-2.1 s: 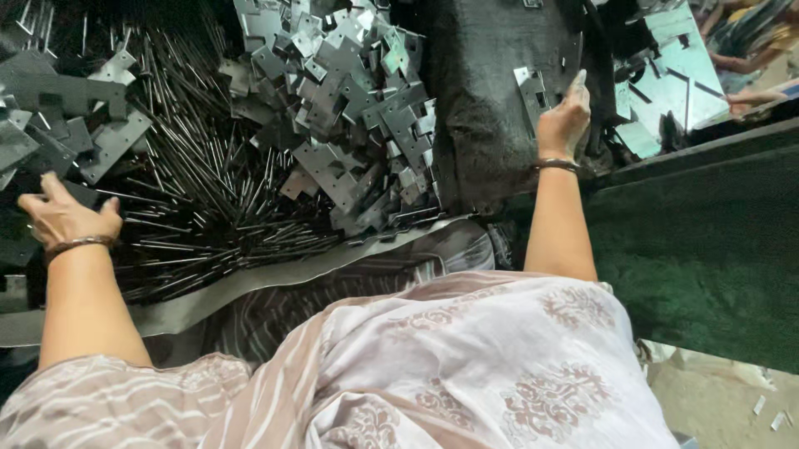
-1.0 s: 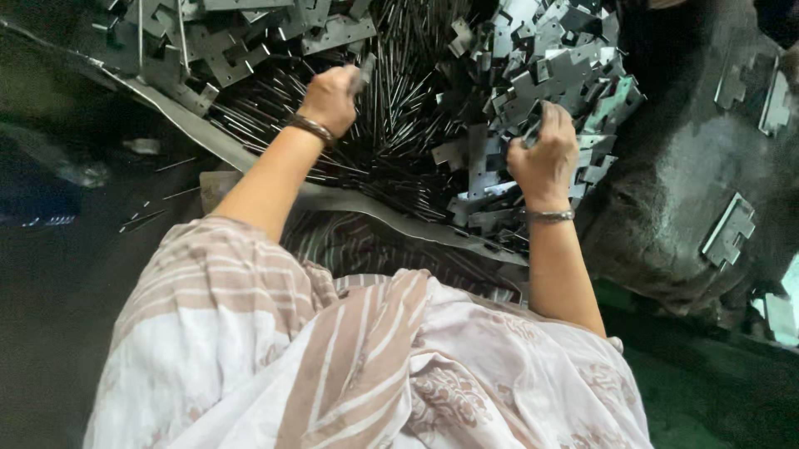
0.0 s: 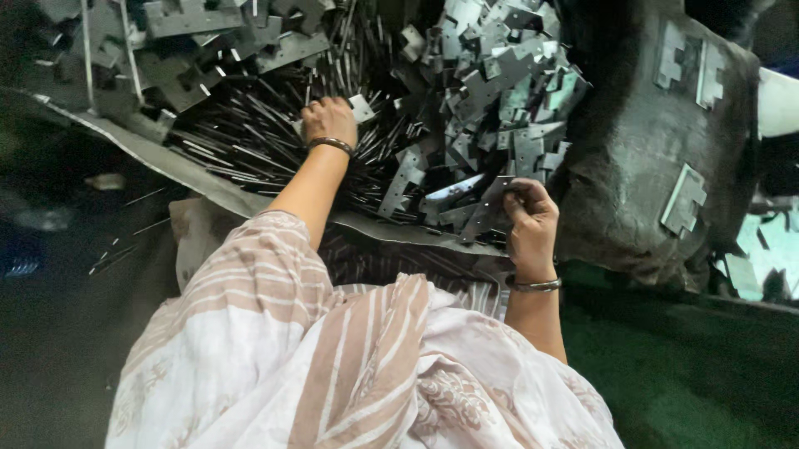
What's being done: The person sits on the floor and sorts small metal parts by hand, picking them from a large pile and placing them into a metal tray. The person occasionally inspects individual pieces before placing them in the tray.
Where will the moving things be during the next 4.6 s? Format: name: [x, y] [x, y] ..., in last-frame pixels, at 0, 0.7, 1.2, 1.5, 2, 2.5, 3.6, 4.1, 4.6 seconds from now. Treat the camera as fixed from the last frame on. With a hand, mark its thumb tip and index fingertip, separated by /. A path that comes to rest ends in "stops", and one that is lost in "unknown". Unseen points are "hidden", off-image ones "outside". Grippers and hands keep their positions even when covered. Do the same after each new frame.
notched steel hinge leaf: [350, 112] [317, 118] [283, 128] [403, 190] [469, 172] [669, 145] [625, 155] stops
notched steel hinge leaf: [491, 208] [482, 202] [500, 182] [422, 166] [478, 164] [677, 147] [636, 161] stops
notched steel hinge leaf: hidden hidden hidden hidden hidden hidden [276, 109] [311, 164] [384, 164]
notched steel hinge leaf: hidden hidden hidden hidden hidden hidden hidden [449, 143] [416, 154]
left hand: [335, 106]/[329, 103] [317, 142]/[296, 128] [310, 144]/[316, 143] [389, 154]/[408, 161] [261, 81]/[240, 63] [230, 93]/[227, 82] [289, 108]/[287, 99] [315, 167]/[320, 163] [344, 144]/[374, 148]
right hand: [507, 193]/[511, 183] [464, 229]/[469, 205] [494, 192]/[505, 150] [425, 180]/[426, 135] [497, 185]/[494, 159] [656, 171]/[686, 139] [392, 180]/[392, 174] [449, 166]/[462, 126] [398, 193]/[400, 148]

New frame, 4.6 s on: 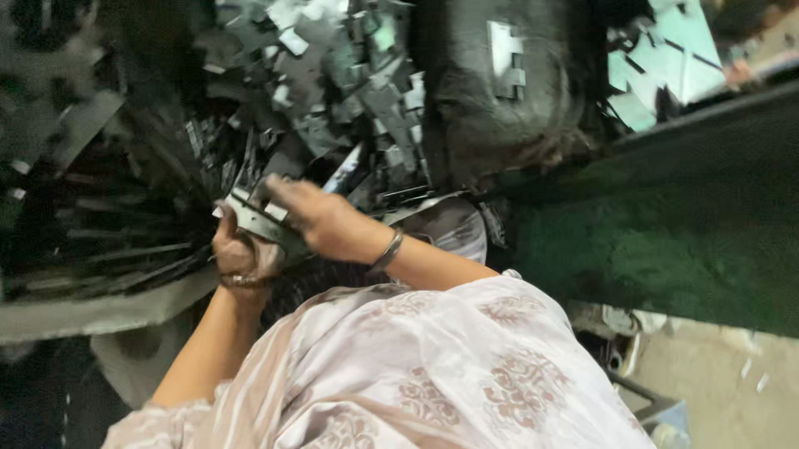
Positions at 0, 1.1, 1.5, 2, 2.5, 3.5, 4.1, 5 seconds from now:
notched steel hinge leaf: [255, 221] [444, 184] [501, 173] [501, 173] [501, 173] [501, 173] [501, 173] hidden
notched steel hinge leaf: [275, 200] [460, 177] [513, 170] [513, 170] [513, 170] [513, 170] [513, 170] hidden
U-shaped metal rod tool: outside outside outside outside outside [136, 243] [285, 211] [179, 111]
left hand: [223, 205]/[258, 191] [317, 246]/[306, 233] [223, 328]/[205, 318] [163, 288]/[118, 279] [81, 229]/[12, 230] [165, 251]/[170, 233] [153, 238]/[125, 224] [148, 241]/[123, 234]
right hand: [301, 226]/[275, 185] [337, 167]/[340, 160] [458, 211]/[461, 197] [399, 244]/[395, 232] [393, 218]/[392, 208] [364, 235]/[354, 209] [347, 234]/[330, 212] [240, 147]/[234, 100]

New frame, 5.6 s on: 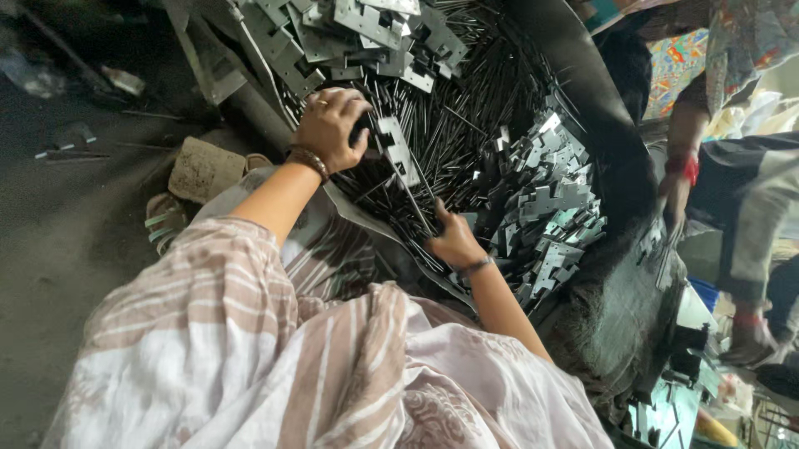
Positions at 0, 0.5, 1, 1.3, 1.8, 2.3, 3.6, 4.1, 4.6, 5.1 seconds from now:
U-shaped metal rod tool: [412, 181] hidden hidden hidden [414, 223] hidden [428, 268] [466, 231] [465, 229] [502, 213]
left hand: [366, 137]/[365, 110] [389, 202]/[393, 131] [381, 127]/[354, 91] [446, 135]/[435, 69] [478, 233]/[478, 185] [371, 152]/[350, 110] [452, 277]/[477, 260] [407, 195]/[443, 177] [329, 111]/[329, 84] [323, 106]/[321, 93]
right hand: [431, 242]/[440, 196] [403, 206]/[395, 160] [375, 142]/[364, 97] [435, 143]/[447, 111] [472, 259]/[491, 212] [378, 160]/[365, 116] [452, 301]/[470, 277] [465, 274]/[489, 247] [458, 268]/[484, 247] [476, 262]/[499, 246]

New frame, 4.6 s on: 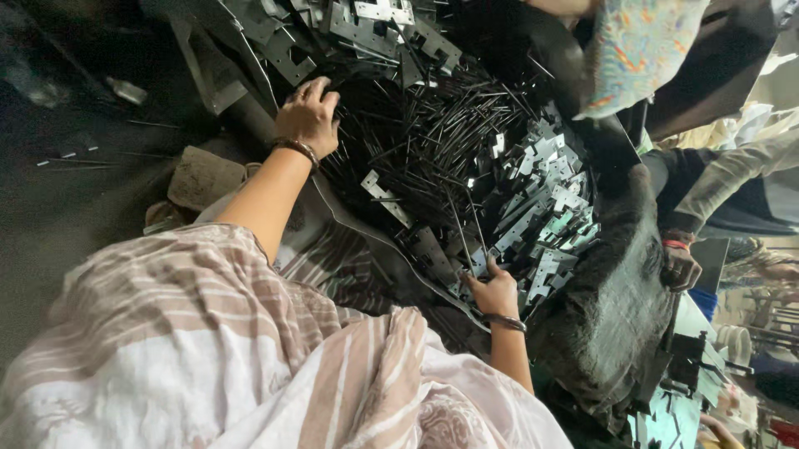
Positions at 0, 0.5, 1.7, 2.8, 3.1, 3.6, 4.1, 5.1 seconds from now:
U-shaped metal rod tool: [471, 231] [508, 213] [453, 209] [385, 68] [416, 142] [398, 21] [396, 64] [498, 156]
left hand: [337, 119]/[337, 93] [332, 115]/[329, 102] [328, 104]/[331, 97] [343, 105]/[346, 86] [349, 108]/[343, 70] [354, 115]/[345, 76] [352, 114]/[341, 78] [345, 114]/[339, 80]
right hand: [463, 273]/[488, 252] [481, 266]/[503, 250] [442, 261]/[464, 236] [391, 127]/[410, 92] [436, 185]/[446, 143] [393, 72]/[415, 61] [407, 115]/[419, 92] [508, 225]/[519, 187]

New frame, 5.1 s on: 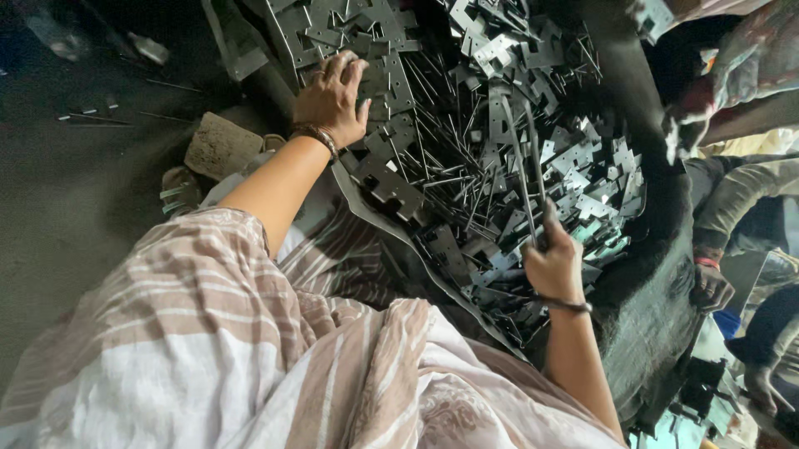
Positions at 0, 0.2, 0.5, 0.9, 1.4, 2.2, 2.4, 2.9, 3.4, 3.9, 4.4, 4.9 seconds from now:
U-shaped metal rod tool: [524, 162] [460, 77] [417, 57] [430, 131] [468, 225] outside [388, 2] [558, 86] [501, 133] [449, 176] [491, 182] [463, 155]
notched steel hinge leaf: hidden hidden hidden hidden hidden hidden hidden hidden hidden hidden [415, 199] [395, 184]
left hand: [367, 100]/[363, 63] [366, 102]/[364, 64] [366, 101]/[363, 65] [369, 93]/[361, 56] [369, 99]/[363, 66] [348, 95]/[365, 50] [352, 86]/[362, 52] [388, 110]/[392, 70] [374, 95]/[381, 61] [373, 85]/[380, 55] [402, 160]/[400, 136] [393, 168]/[380, 137]
right hand: [526, 236]/[542, 197] [472, 126]/[491, 92] [423, 115]/[442, 74] [456, 195]/[465, 149] [499, 292]/[510, 244] [358, 15]/outside [392, 85]/[426, 44] [513, 184]/[537, 162] [408, 120]/[414, 99] [472, 224]/[478, 187] [484, 243]/[503, 219] [453, 222]/[486, 197]

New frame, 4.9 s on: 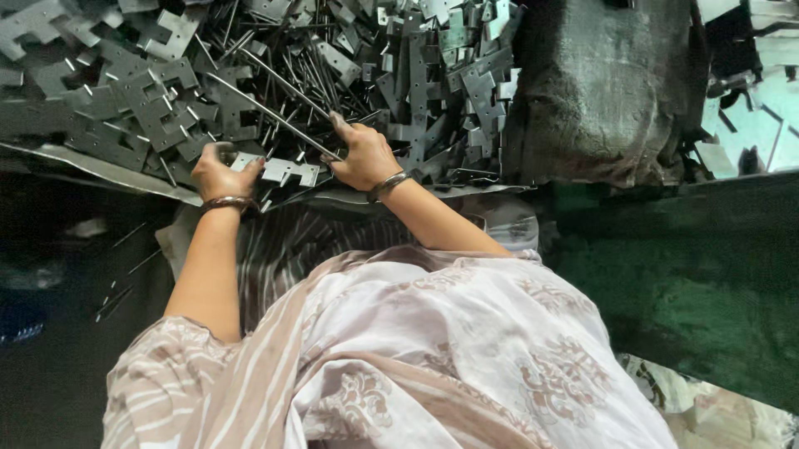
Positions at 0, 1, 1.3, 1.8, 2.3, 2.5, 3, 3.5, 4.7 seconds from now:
U-shaped metal rod tool: [275, 100] [149, 106] [130, 132] hidden hidden hidden hidden hidden hidden
notched steel hinge leaf: [275, 170] outside outside [239, 162] [298, 148] [304, 141] [303, 151] [245, 118] [259, 148]
thin steel hinge pin: hidden hidden hidden hidden hidden hidden hidden [292, 134] [287, 156]
left hand: [261, 160]/[228, 147] outside outside [250, 193]/[230, 162] [284, 155]/[293, 145] [296, 158]/[300, 143] [307, 147]/[307, 144] [250, 133]/[244, 124] [276, 128]/[290, 116]
right hand: [332, 159]/[338, 110] [210, 160]/[212, 100] [203, 174]/[172, 117] [493, 153]/[497, 124] [382, 143]/[400, 106] [386, 136]/[400, 106] [379, 129]/[396, 87] [384, 123]/[397, 100] [463, 115]/[464, 113]

